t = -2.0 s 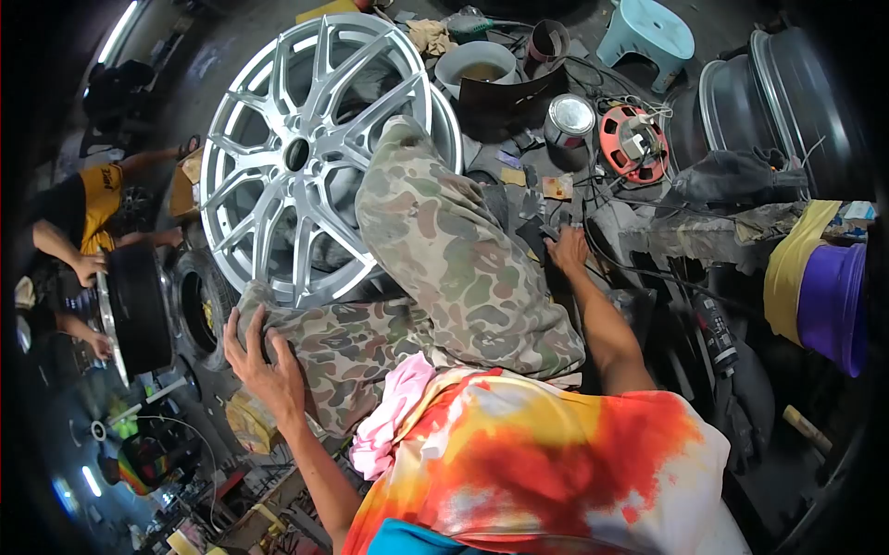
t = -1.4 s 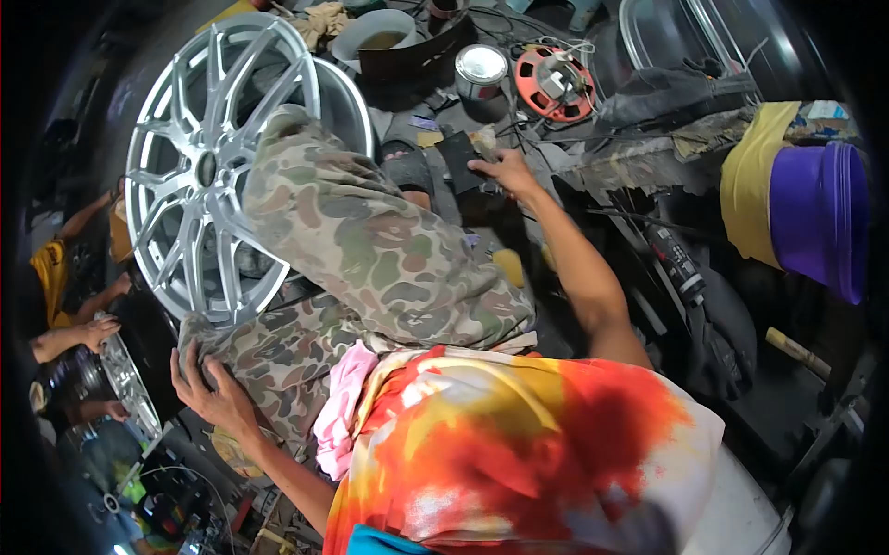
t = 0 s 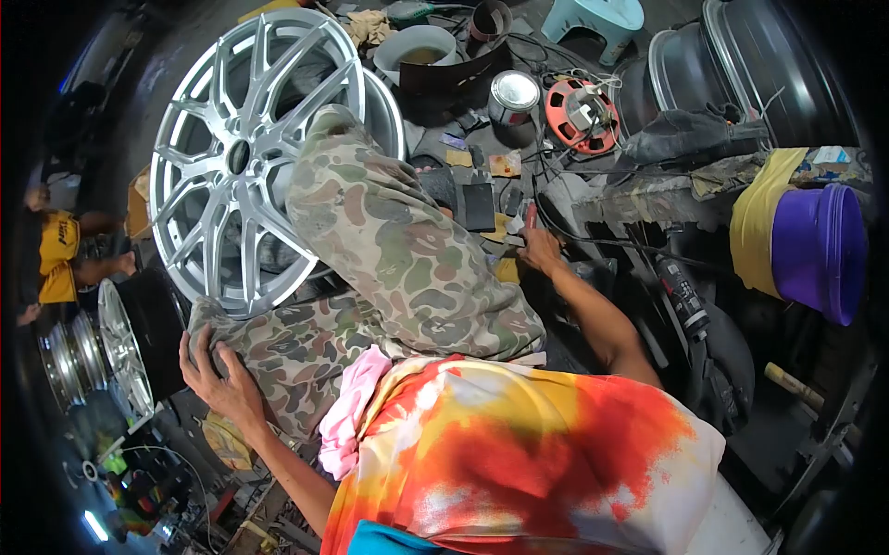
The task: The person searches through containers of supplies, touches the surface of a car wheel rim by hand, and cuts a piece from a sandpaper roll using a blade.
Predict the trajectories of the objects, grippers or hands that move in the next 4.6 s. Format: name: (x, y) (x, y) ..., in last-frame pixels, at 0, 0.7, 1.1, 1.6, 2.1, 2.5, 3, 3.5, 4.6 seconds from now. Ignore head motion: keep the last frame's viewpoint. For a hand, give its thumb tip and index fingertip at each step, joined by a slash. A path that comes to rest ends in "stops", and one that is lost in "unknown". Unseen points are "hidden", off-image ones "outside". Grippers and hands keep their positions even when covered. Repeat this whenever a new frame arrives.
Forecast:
red sandpaper roll: hidden outside outside outside outside outside outside outside (145, 378)
left hand: (216, 343)/(203, 324) (220, 365)/(205, 347) (168, 302)/(162, 295) (254, 103)/(231, 86) (276, 95)/(245, 78) (279, 97)/(248, 77) (276, 93)/(246, 73) (274, 94)/(243, 76) (181, 429)/(177, 373)
right hand: (517, 249)/(519, 232) (487, 208)/(498, 196) (432, 51)/(443, 48) outside outside outside outside unknown

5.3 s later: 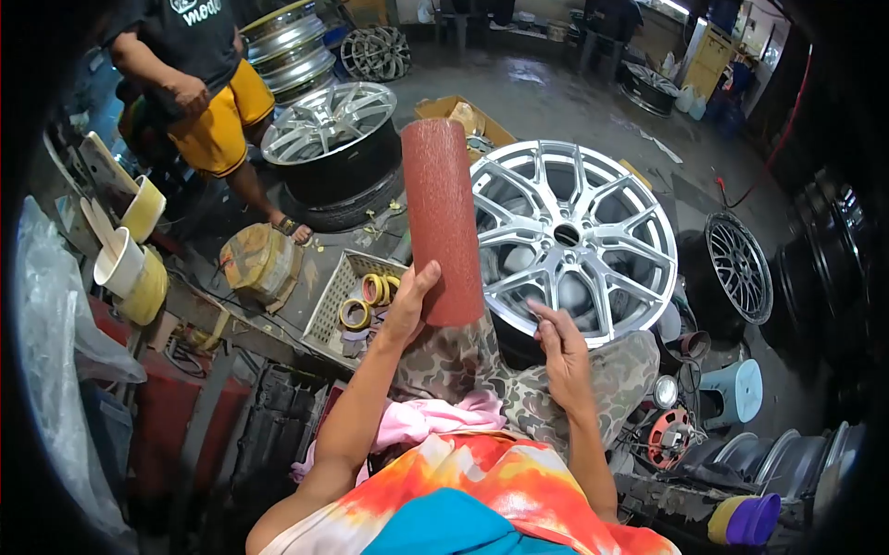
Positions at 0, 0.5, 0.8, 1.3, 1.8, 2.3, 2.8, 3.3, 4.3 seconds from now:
red sandpaper roll: (442, 222) (442, 236) (448, 244) (464, 256) (455, 257) (438, 244) (447, 243) (409, 243) (362, 247)
metal blade: (536, 315) (475, 280) (473, 287) (479, 290) (470, 311) (457, 293) (460, 272) (421, 233) (372, 240)
left hand: (430, 260)/(453, 248) (413, 256)/(453, 247) (419, 262)/(457, 255) (430, 274)/(468, 270) (422, 276)/(459, 271) (408, 265)/(443, 258) (411, 261)/(442, 259) (382, 266)/(407, 258) (353, 272)/(369, 264)
right hand: (543, 321)/(533, 305) (482, 299)/(479, 271) (483, 320)/(477, 283) (493, 325)/(487, 294) (486, 338)/(480, 310) (475, 317)/(469, 284) (468, 302)/(465, 266) (438, 275)/(430, 237) (394, 270)/(381, 237)

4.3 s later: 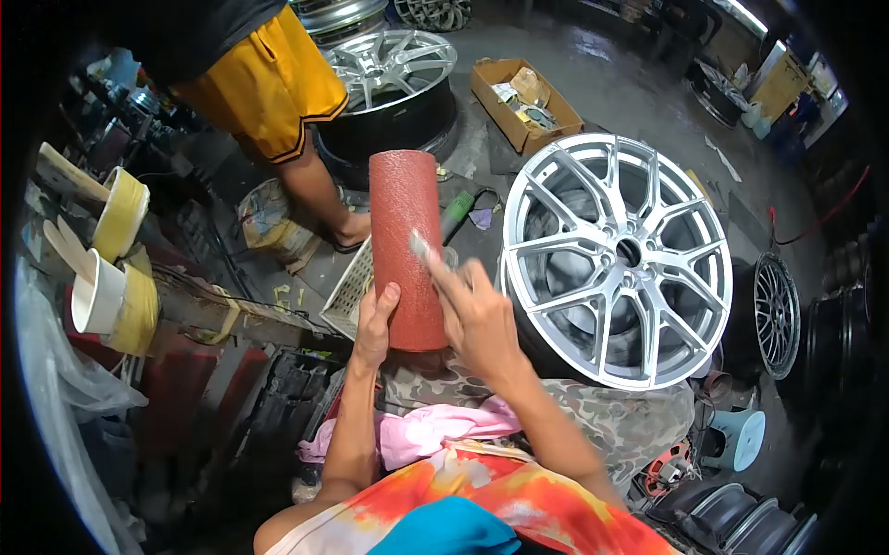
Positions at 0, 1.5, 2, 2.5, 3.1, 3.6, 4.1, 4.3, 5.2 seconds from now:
metal blade: (422, 250) (445, 252) (428, 279) (433, 210) (425, 210) (421, 236) (436, 287) (433, 249) (438, 270)
left hand: (393, 282)/(411, 266) (389, 272)/(420, 265) (380, 274)/(408, 265) (383, 276)/(411, 270) (382, 273)/(410, 263) (379, 272)/(411, 265) (389, 274)/(418, 266) (396, 274)/(423, 263) (412, 283)/(412, 274)
right hand: (445, 291)/(434, 250) (459, 253)/(465, 277) (440, 273)/(462, 300) (440, 213)/(466, 241) (439, 236)/(431, 209) (435, 271)/(426, 235) (446, 321)/(438, 283) (446, 292)/(438, 252) (452, 309)/(444, 275)

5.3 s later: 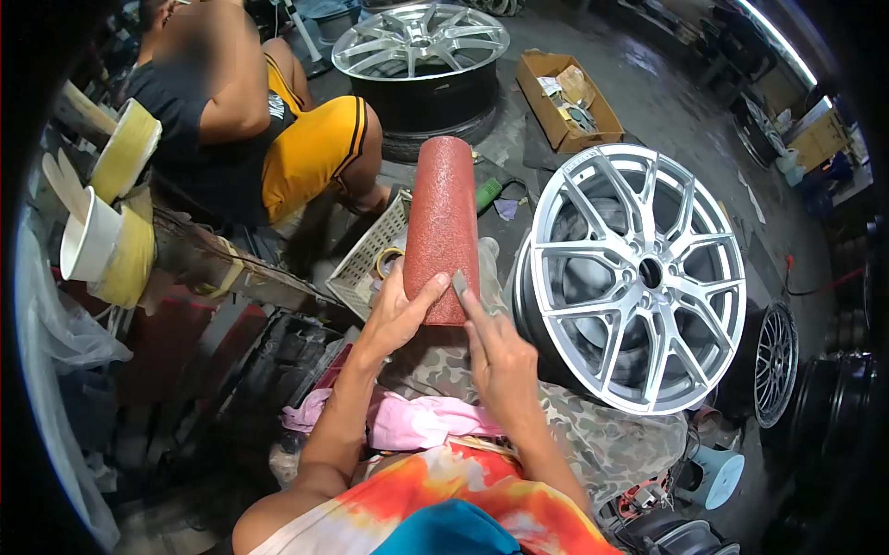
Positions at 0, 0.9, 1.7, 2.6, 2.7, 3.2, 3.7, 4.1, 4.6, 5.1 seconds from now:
red sandpaper roll: (443, 230) (446, 237) (443, 235) (448, 237) stops
metal blade: (461, 287) (474, 281) (475, 310) (474, 325) (488, 334) (490, 306) (489, 306) (502, 309) (496, 305) (491, 303)
left hand: (442, 272)/(437, 253) (449, 284)/(437, 262) (445, 284)/(435, 260) (449, 286)/(440, 261) (447, 286)/(439, 260) (453, 287)/(443, 263) (455, 287)/(444, 259) (460, 288)/(442, 250) (465, 291)/(447, 253) (458, 288)/(442, 255)
right hand: (471, 323)/(472, 283) (478, 328)/(480, 291) (477, 340)/(480, 306) (481, 357)/(483, 324) (495, 370)/(498, 339) (500, 322)/(498, 331) (494, 313)/(498, 310) (502, 320)/(505, 305) (501, 314)/(505, 303) (495, 313)/(500, 303)

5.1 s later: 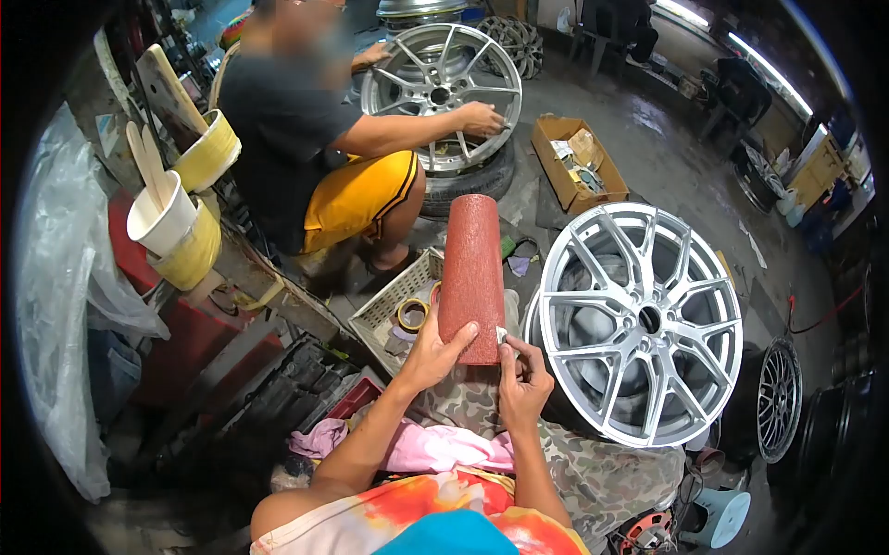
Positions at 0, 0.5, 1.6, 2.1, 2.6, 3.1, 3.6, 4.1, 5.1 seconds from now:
left hand: (475, 322)/(462, 295) (475, 322)/(461, 297) (460, 309)/(457, 297) (462, 313)/(458, 302) (457, 312)/(453, 300) (456, 312)/(454, 301) (452, 316)/(452, 304) (453, 312)/(452, 303) (459, 314)/(458, 305)

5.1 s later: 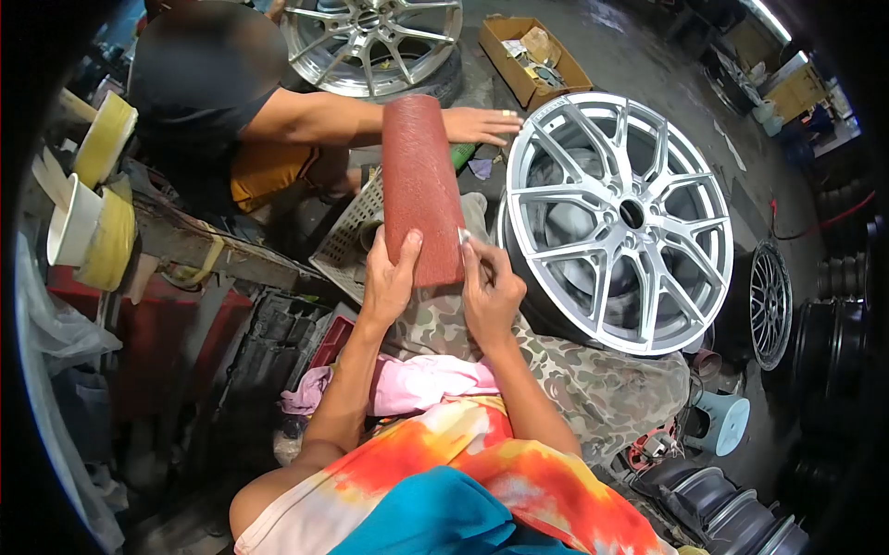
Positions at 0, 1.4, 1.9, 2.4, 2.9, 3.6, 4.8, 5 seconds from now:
metal blade: (464, 239) (464, 249) (490, 263) (469, 262) (467, 274) (465, 259) (463, 245) (468, 249)
right hand: (467, 249)/(473, 245) (469, 254)/(475, 248) (486, 270)/(497, 255) (476, 276)/(477, 256) (472, 300)/(468, 268) (467, 300)/(470, 264) (467, 290)/(469, 254) (470, 293)/(471, 258)

